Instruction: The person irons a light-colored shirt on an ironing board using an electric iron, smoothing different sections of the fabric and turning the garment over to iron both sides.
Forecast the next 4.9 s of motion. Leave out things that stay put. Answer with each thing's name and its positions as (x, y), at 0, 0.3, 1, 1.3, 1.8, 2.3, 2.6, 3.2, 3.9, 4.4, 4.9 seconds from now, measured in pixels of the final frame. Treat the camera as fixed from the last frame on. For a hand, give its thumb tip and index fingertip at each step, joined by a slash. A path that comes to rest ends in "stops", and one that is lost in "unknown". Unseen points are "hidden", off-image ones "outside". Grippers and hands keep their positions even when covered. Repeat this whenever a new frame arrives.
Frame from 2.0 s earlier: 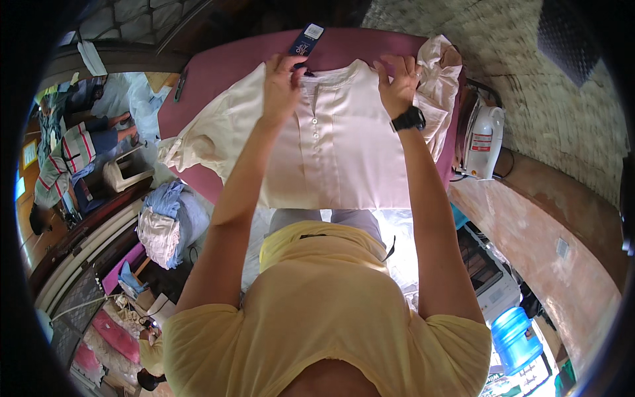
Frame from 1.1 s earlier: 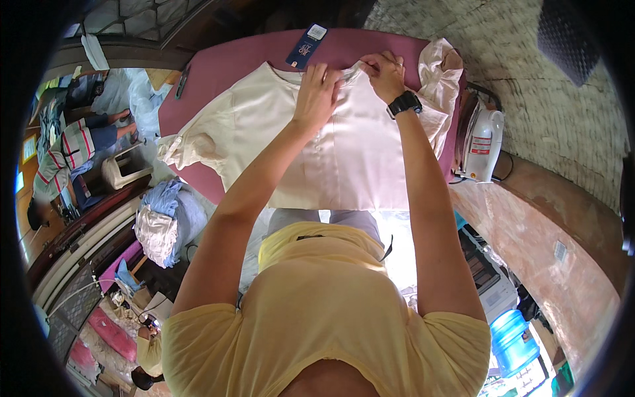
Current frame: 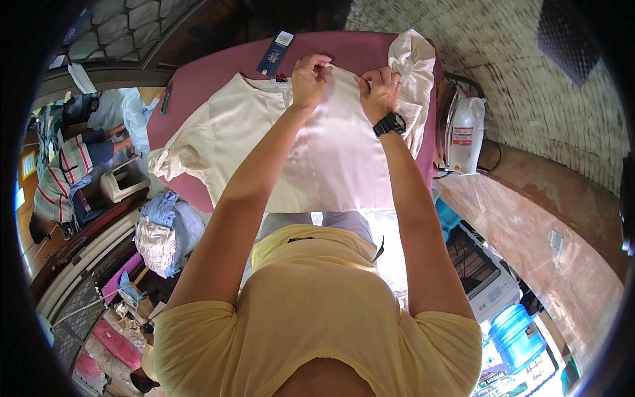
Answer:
pale pink buttoned shirt: (308, 146) (311, 146) (308, 144) (305, 143) (300, 144) (300, 146) (296, 144) (297, 145) (292, 144) (289, 147) (296, 147)
white electric iron: (463, 135) (463, 135) (466, 133) (473, 138) (338, 81) (333, 77) (365, 56) (356, 120) (362, 115) (356, 101) (345, 91)
left hand: (328, 68)/(330, 60) (326, 72)/(334, 65) (332, 66)/(326, 57) (330, 64)/(326, 56) (305, 83)/(301, 79) (306, 92)/(298, 91) (300, 89)/(293, 90) (333, 63)/(326, 63) (331, 66)/(330, 62) (318, 63)/(314, 59) (304, 93)/(296, 88)
right hand: (359, 77)/(366, 77) (362, 76)/(368, 74) (469, 109)/(480, 121) (467, 102)/(479, 112) (321, 67)/(356, 65) (314, 58)/(353, 58) (355, 23)/(392, 36) (348, 98)/(380, 103) (351, 92)/(379, 100) (342, 82)/(375, 83) (330, 76)/(362, 72)

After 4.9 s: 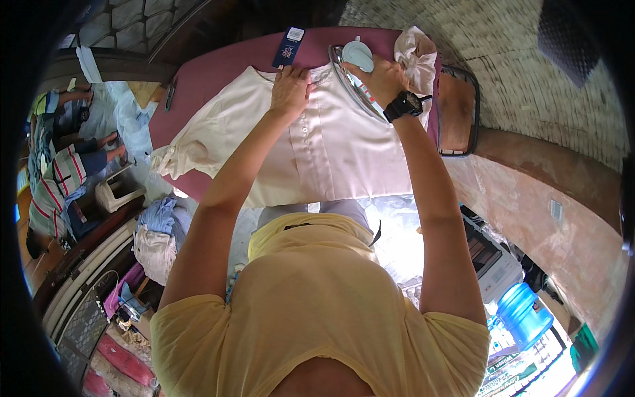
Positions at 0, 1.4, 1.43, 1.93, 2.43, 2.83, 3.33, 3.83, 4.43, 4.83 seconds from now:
white electric iron: (361, 81) (354, 76) (356, 78) (358, 90) (350, 86) (339, 87) (341, 91) (339, 92) (351, 82) (307, 100)
left hand: (314, 86)/(306, 81) (307, 88)/(303, 85) (307, 89)/(304, 85) (304, 86)/(306, 80) (297, 87)/(301, 79) (282, 88)/(286, 81) (276, 58)/(258, 43) (298, 46)/(295, 34) (291, 98)/(292, 88) (262, 71)/(247, 66)
right hand: (344, 68)/(371, 65) (334, 60)/(364, 61) (334, 61)/(365, 61) (343, 90)/(356, 73) (343, 91)/(351, 66) (331, 97)/(333, 74) (335, 98)/(337, 74) (331, 100)/(340, 77) (338, 84)/(353, 68) (289, 103)/(309, 83)

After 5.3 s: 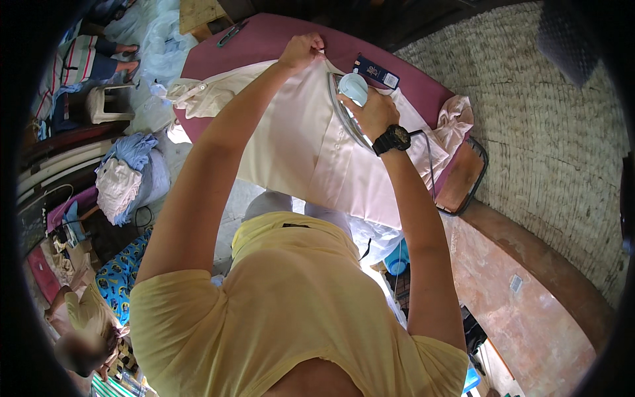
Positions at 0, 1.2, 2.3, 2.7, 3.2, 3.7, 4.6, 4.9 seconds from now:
pale pink buttoned shirt: (327, 144) (302, 133) (296, 128) (295, 128) (329, 134) (328, 137) (328, 138) (321, 176)
white electric iron: (355, 107) (322, 102) (317, 95) (315, 89) (422, 166) (462, 191) (461, 199) (461, 199)
left hand: (326, 56)/(321, 47) (301, 50)/(298, 46) (324, 55)/(319, 50) (283, 69)/(279, 61) (278, 68)/(276, 59) (207, 161)/(197, 159) (234, 192)/(232, 183) (219, 164)/(221, 154)
right hand: (340, 98)/(361, 97) (317, 83)/(340, 101) (315, 82)/(336, 100) (314, 72)/(333, 91) (437, 142)/(453, 156) (467, 170)/(474, 180) (376, 213)/(382, 208) (394, 216)/(399, 208)

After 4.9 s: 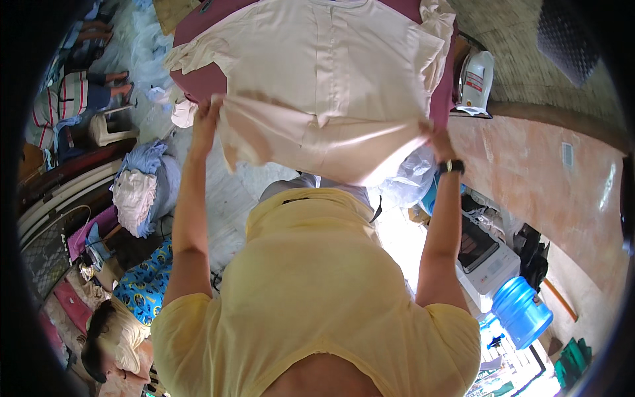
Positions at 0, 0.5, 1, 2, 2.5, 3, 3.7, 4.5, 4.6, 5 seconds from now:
pale pink buttoned shirt: (325, 84) (324, 62) (319, 62) (325, 66) (319, 55) (332, 58) (336, 58) (320, 62) stops
left hand: (220, 100)/(222, 95) (239, 90)/(240, 76) (228, 89)/(231, 77) (203, 83)/(204, 79) (213, 65)/(202, 63) (371, 90)/(372, 82) (356, 86)/(356, 88) (217, 83)/(216, 74) (215, 85)/(214, 78) (200, 110)/(197, 109)
right hand: (417, 123)/(420, 118) (424, 125)/(430, 125) (407, 136)/(411, 136) (438, 151)/(438, 142) (427, 96)/(432, 98) (394, 107)/(400, 100) (405, 103)/(410, 96) (424, 104)/(428, 102) (425, 105)/(431, 104) (435, 133)/(436, 130)

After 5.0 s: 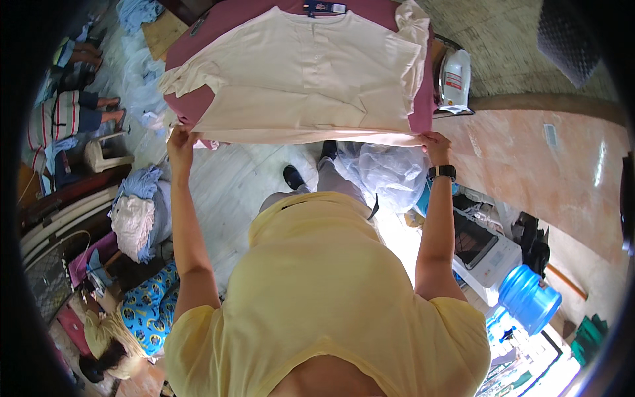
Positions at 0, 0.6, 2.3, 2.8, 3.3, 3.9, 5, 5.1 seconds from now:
pale pink buttoned shirt: (310, 77) (311, 90) hidden (318, 13) outside (323, 93) (315, 74) (319, 74)
left hand: (196, 131)/(192, 131) (177, 167)/(171, 170) unknown
right hand: (420, 136)/(421, 133) (442, 160)/(442, 159) unknown

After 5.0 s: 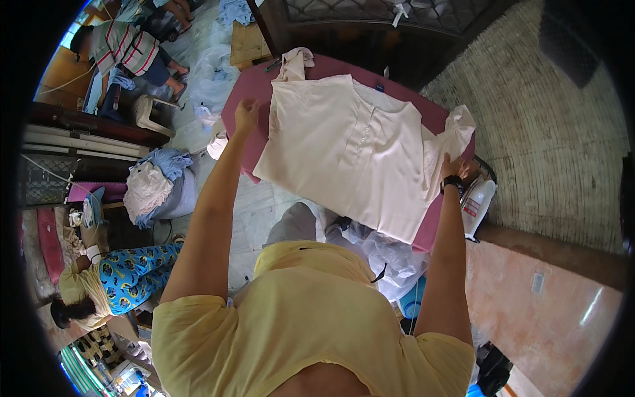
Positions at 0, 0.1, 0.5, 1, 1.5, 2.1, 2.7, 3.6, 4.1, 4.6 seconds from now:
pale pink buttoned shirt: (355, 154) (359, 154) (349, 158) (345, 159) (345, 160) (354, 164) (348, 160) (350, 163) (348, 167) (349, 170)
white electric iron: (476, 206) (476, 206) (476, 206) (476, 206) (476, 206) (476, 206) (476, 206) (437, 144) (407, 119) (404, 117)
left hand: (256, 101)/(251, 101) (260, 90)/(255, 90) (293, 76)/(284, 73) (234, 94)/(218, 96) (312, 108)/(314, 97) (400, 114)/(404, 103) (414, 147)/(424, 128) (403, 103)/(408, 96) (378, 118)/(375, 113) (377, 120)/(373, 115)
right hand: (448, 155)/(457, 158) (446, 160)/(456, 163) (378, 102)/(389, 94) (349, 90)/(360, 80) (350, 90)/(356, 80) (429, 142)/(436, 140) (434, 141)/(440, 132) (443, 131)/(453, 134) (402, 107)/(419, 119) (396, 107)/(416, 117)

